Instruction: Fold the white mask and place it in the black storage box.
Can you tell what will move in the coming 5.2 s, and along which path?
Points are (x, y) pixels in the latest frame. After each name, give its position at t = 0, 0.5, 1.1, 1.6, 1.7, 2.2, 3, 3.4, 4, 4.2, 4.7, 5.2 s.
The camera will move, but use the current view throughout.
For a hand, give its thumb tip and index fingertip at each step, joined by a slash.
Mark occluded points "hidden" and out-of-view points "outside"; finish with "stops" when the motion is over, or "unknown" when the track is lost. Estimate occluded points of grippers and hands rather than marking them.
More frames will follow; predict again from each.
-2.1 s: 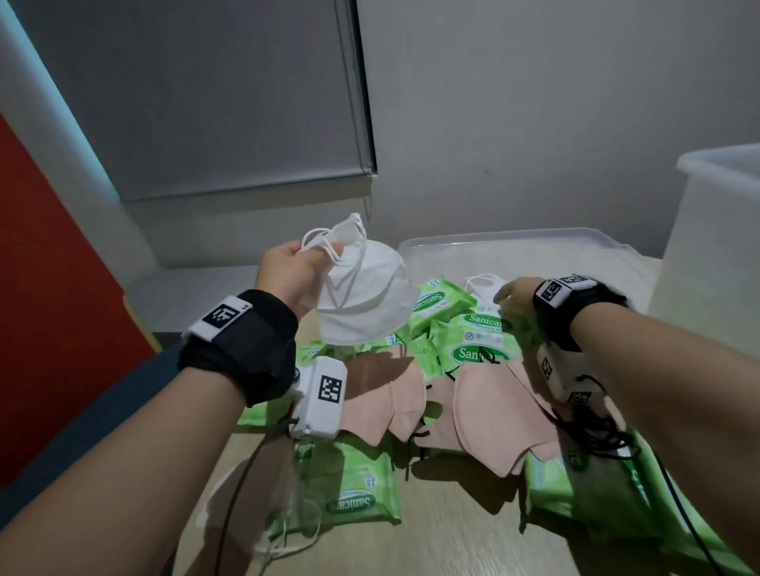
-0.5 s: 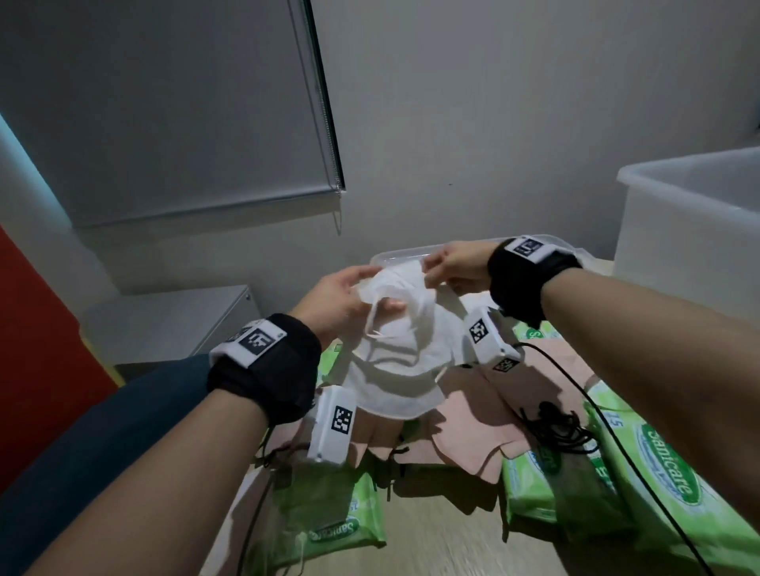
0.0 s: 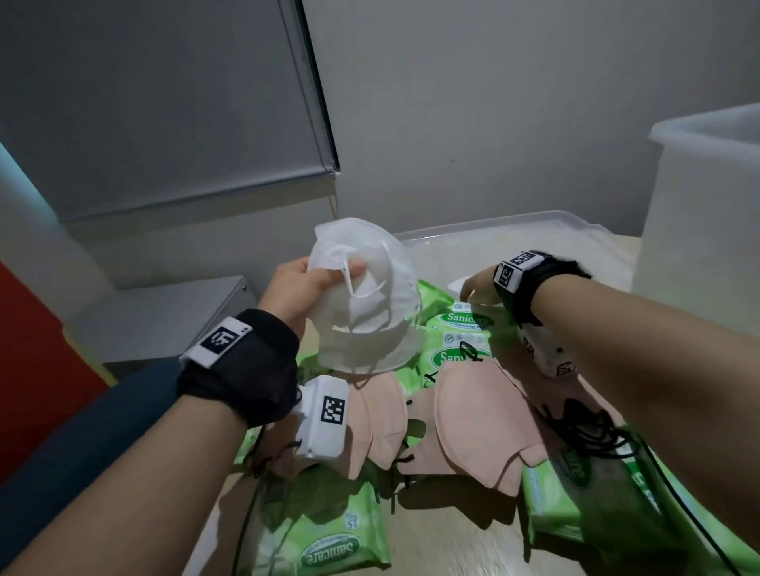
bunch of white masks: (366, 299) (361, 302) (357, 337) outside outside hidden hidden hidden hidden hidden hidden hidden
white mask: hidden (456, 284) (637, 160) hidden hidden hidden hidden hidden hidden hidden hidden hidden

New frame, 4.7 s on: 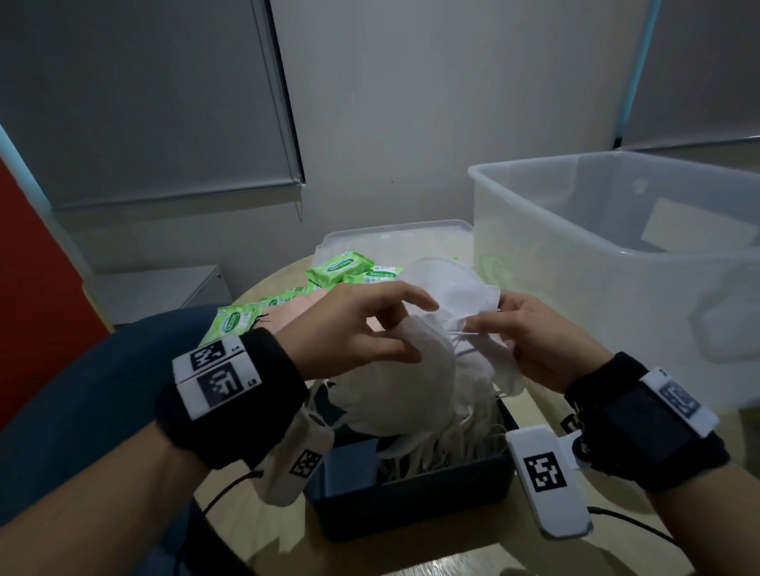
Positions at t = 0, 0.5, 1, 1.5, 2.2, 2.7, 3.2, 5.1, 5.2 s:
bunch of white masks: (433, 354) (448, 333) (445, 327) (424, 330) (443, 340) (436, 357) (473, 322) (399, 314) (392, 307)
left hand: (422, 354)/(434, 310) (429, 355)/(422, 349) (377, 316)/(382, 300) (416, 281)/(406, 278) (398, 280)/(380, 289) (475, 337)/(462, 306) (373, 267)/(380, 253) unknown
right hand: (458, 330)/(438, 316) (452, 310)/(440, 315) (477, 301)/(465, 302) (446, 348)/(428, 326) (451, 296)/(427, 310) (441, 293)/(420, 302) (493, 296)/(487, 311) (426, 312)/(409, 297) (430, 312)/(407, 296)

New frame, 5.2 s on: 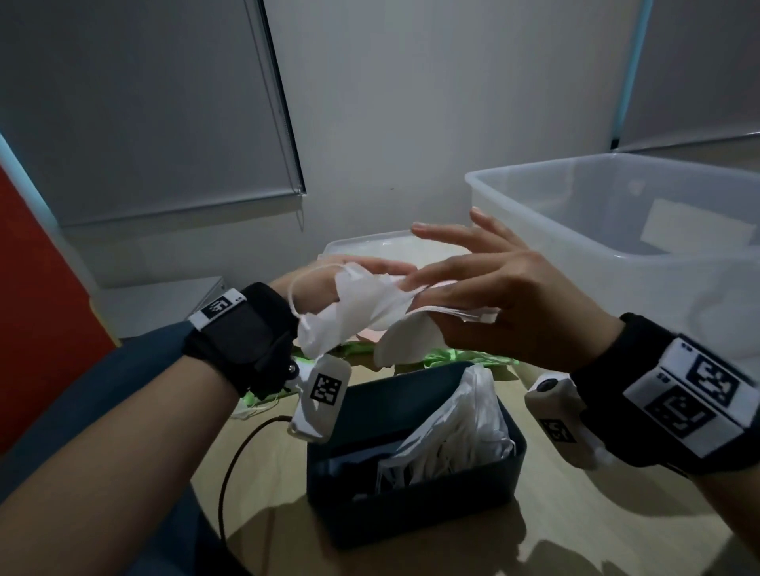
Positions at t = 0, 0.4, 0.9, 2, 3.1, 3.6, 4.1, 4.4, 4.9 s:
bunch of white masks: (392, 316) (418, 355) (445, 339) (459, 350) (476, 375) (470, 367) (441, 348) (433, 338) (430, 332)
left hand: (392, 306)/(410, 277) (408, 284)/(420, 275) (437, 310)/(443, 298) (448, 355)/(434, 352) (405, 288)/(408, 280) (439, 400)/(450, 399) (451, 302)/(448, 267) (436, 293)/(415, 296) (402, 260)/(392, 269)
right hand: (428, 321)/(405, 306) (438, 302)/(432, 299) (441, 302)/(435, 308) (446, 303)/(448, 323) (490, 326)/(499, 349) (461, 283)/(447, 335) (443, 317)/(439, 307) (457, 305)/(433, 306) (454, 295)/(447, 332)

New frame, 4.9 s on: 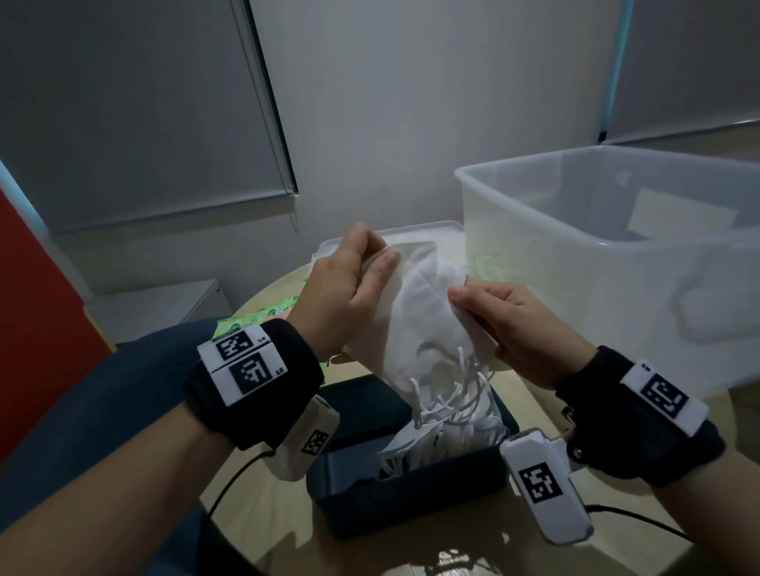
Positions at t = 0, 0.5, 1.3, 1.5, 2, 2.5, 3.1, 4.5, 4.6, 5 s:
bunch of white masks: (422, 323) (419, 333) (424, 361) (424, 369) (414, 316) (379, 296) (334, 340) (437, 414) (435, 413) (430, 412)
left hand: (393, 253)/(383, 263) (402, 265)/(414, 261) (453, 281)/(438, 274) (431, 271)/(429, 278) (419, 298)/(426, 273) (357, 280)/(367, 262) (355, 324)/(359, 327) (447, 403)/(445, 369) (447, 403)/(433, 365) (432, 388)/(416, 356)
right hand: (444, 286)/(439, 322) (433, 293)/(413, 316) (429, 328)/(418, 336) (428, 325)/(404, 316) (422, 314)/(414, 289) (432, 346)/(430, 352) (488, 369)/(461, 348) (464, 409)/(451, 355) (459, 401)/(450, 356) (455, 389)/(450, 357)

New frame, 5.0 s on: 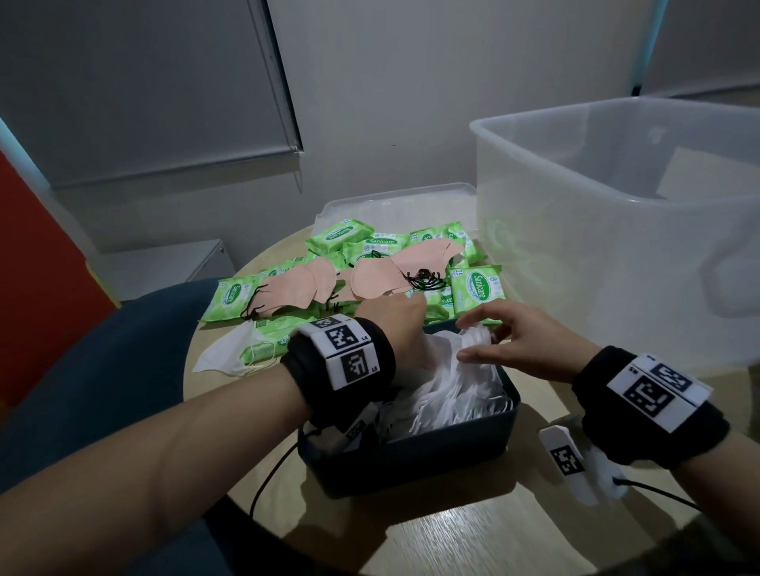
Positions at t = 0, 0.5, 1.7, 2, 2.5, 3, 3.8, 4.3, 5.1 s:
bunch of white masks: (427, 378) (429, 384) (427, 397) (431, 401) (431, 401) (445, 389) (407, 406) stops
white mask: (226, 352) (226, 352) (226, 352) (226, 352) (226, 352) (226, 352) (230, 344) (232, 340) (320, 265)
left hand: (431, 354)/(416, 320) (447, 345)/(452, 337) (436, 378)/(453, 347) (448, 396)/(465, 354) (473, 381)/(465, 341) (464, 353)/(466, 334) (376, 273)/(375, 274) (239, 362)/(215, 361) (313, 257)/(302, 260)
right hand: (455, 355)/(452, 323) (453, 370)/(452, 320) (470, 367)/(459, 319) (470, 385)/(456, 321) (464, 368)/(457, 320) (468, 364)/(461, 322) (442, 325)/(433, 296) (441, 345)/(430, 320) (447, 365)/(435, 344)

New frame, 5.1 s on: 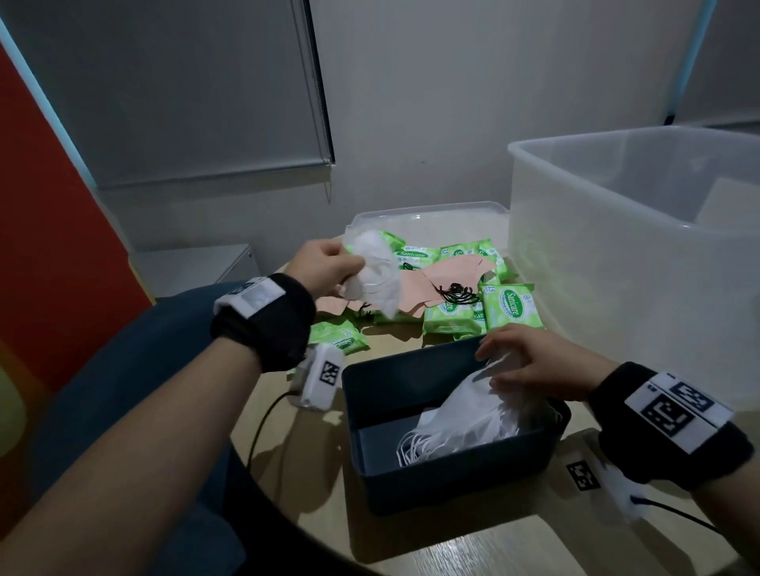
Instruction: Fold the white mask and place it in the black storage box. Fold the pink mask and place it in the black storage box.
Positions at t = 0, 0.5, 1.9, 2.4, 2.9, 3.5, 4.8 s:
white mask: (375, 273) (468, 316) (457, 403) (471, 410) (452, 441) (460, 414) hidden
pink masks with black loops: (336, 304) (336, 304) (336, 304) (336, 304) (336, 304) (336, 304) (345, 266)
left hand: (358, 265)/(350, 268) (435, 299)/(440, 292) (451, 369)/(455, 371) (487, 345)/(478, 338) (494, 441)/(462, 433) (501, 399)/(483, 381) (347, 282)/(343, 279)
right hand: (486, 379)/(473, 358) (471, 328)/(494, 262) (530, 382)/(512, 341) (529, 400)/(509, 345) (527, 422)/(501, 359) (510, 374)/(488, 337) (409, 305)/(416, 296)

